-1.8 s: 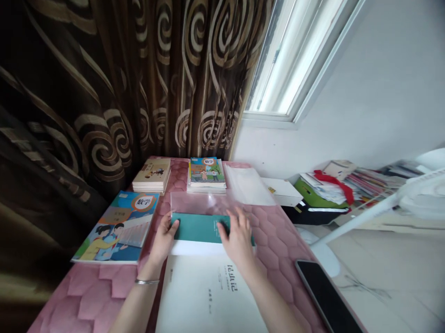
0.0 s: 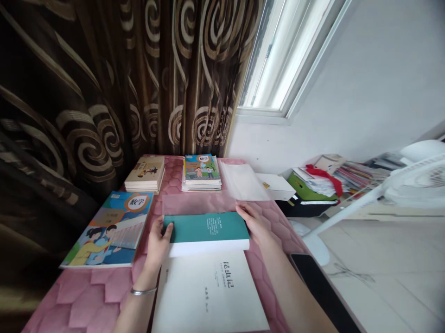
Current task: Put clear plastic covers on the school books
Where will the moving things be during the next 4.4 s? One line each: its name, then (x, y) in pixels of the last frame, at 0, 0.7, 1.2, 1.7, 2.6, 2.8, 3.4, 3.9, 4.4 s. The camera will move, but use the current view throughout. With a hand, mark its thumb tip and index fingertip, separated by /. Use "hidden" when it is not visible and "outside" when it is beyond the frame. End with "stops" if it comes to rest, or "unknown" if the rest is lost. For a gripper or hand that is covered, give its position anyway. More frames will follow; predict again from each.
left hand: (174, 223)/(168, 218) (172, 224)/(166, 218) (171, 225)/(167, 220) (171, 226)/(167, 221) (172, 225)/(170, 224) (170, 227)/(168, 231) stops
right hand: (236, 207)/(235, 208) (236, 222)/(238, 230) (235, 219)/(238, 226) (235, 224)/(237, 224) (237, 222)/(238, 230) (237, 222)/(242, 235) (239, 224)/(239, 231) (241, 225)/(241, 229) (240, 225)/(245, 238)

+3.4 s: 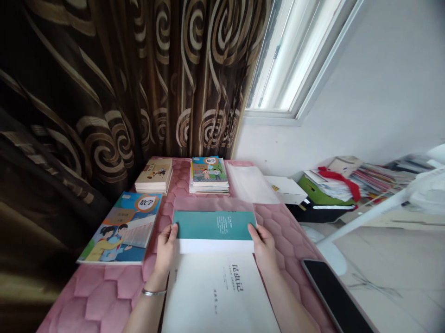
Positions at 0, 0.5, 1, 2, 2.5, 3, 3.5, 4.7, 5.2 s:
right hand: (248, 226)/(249, 233) (251, 227)/(250, 232) (250, 227)/(255, 241) (249, 232)/(248, 237) (250, 230)/(248, 234) (250, 229)/(250, 238) (250, 228)/(249, 236) (262, 287)/(261, 286) (256, 280)/(262, 290)

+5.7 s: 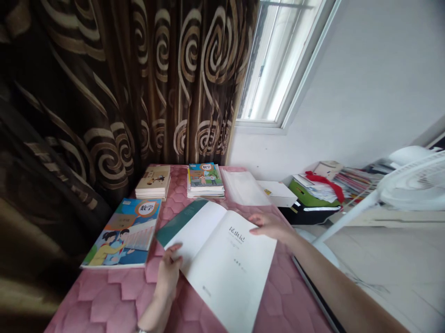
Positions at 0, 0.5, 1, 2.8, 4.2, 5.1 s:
teal paperback book: (221, 250) (214, 249) (215, 248) (228, 246) (198, 239) (198, 241)
clear plastic book cover: (188, 225) (183, 245) (183, 246) (227, 245) (198, 239) (198, 241)
left hand: (182, 258)/(180, 246) (201, 294)/(202, 283) (177, 254)/(161, 242) (203, 229)/(199, 226) (225, 276)/(231, 254) (215, 251)/(212, 235)
right hand: (250, 233)/(246, 223) (229, 214)/(221, 212) (197, 267)/(200, 242) (248, 242)/(242, 232) (217, 214)/(213, 207) (219, 235)/(217, 226)

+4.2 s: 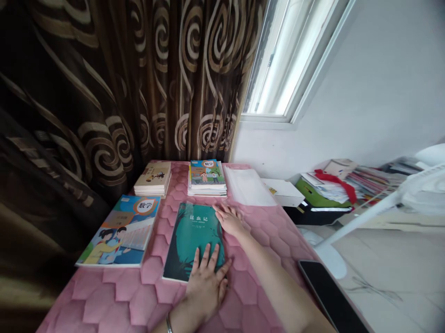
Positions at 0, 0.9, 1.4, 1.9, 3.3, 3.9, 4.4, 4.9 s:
teal paperback book: (197, 240) (197, 241) (199, 240) (196, 241) (198, 242) (214, 216) (209, 246) (211, 248)
clear plastic book cover: (197, 240) (196, 241) (199, 241) (197, 241) (198, 242) (207, 239) (209, 246) (211, 249)
left hand: (223, 280)/(231, 257) (213, 253)/(211, 235) (177, 224)/(174, 219) (179, 218)/(180, 219) (184, 223)/(185, 225) (192, 210)/(194, 218) (185, 224)/(183, 217) (206, 230)/(203, 216)
right hand: (217, 213)/(214, 206) (219, 235)/(217, 226) (219, 244)/(215, 232) (222, 243)/(218, 234) unknown

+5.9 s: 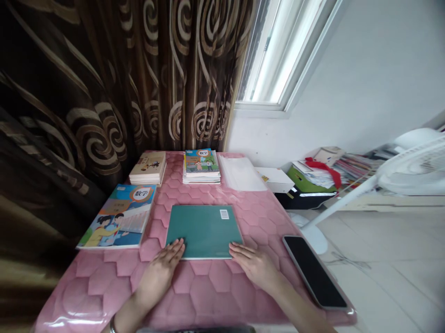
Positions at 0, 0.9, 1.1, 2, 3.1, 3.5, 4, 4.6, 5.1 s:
clear plastic book cover: (204, 231) (202, 224) (199, 200) (198, 195) stops
left hand: (168, 262)/(187, 248) (174, 232)/(174, 217) (177, 211)/(176, 207) (175, 198)/(174, 199) (173, 217)/(178, 210) (176, 213)/(177, 214) unknown
right hand: (237, 256)/(227, 253) (234, 234)/(229, 239) (230, 195)/(227, 198) (209, 241)/(203, 230) (221, 215)/(219, 217) (201, 204)/(197, 193) (192, 222)/(189, 207) (192, 222)/(188, 207) (191, 226)/(188, 211)

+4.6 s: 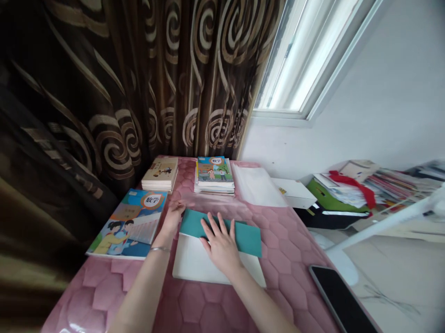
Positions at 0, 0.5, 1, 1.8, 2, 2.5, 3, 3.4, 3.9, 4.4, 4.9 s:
left hand: (188, 201)/(188, 201) (189, 217)/(186, 205) (188, 220)/(184, 208) (189, 218)/(184, 206) (188, 217)/(183, 206) (187, 217)/(182, 207) stops
right hand: (204, 237)/(200, 219) (202, 242)/(199, 225) (203, 245)/(198, 228) (216, 231)/(215, 218) (237, 221)/(248, 208) (242, 216)/(252, 205) (245, 216)/(253, 204) (249, 219)/(253, 206) (247, 218)/(252, 208) (247, 223)/(245, 224) (247, 219)/(246, 224)

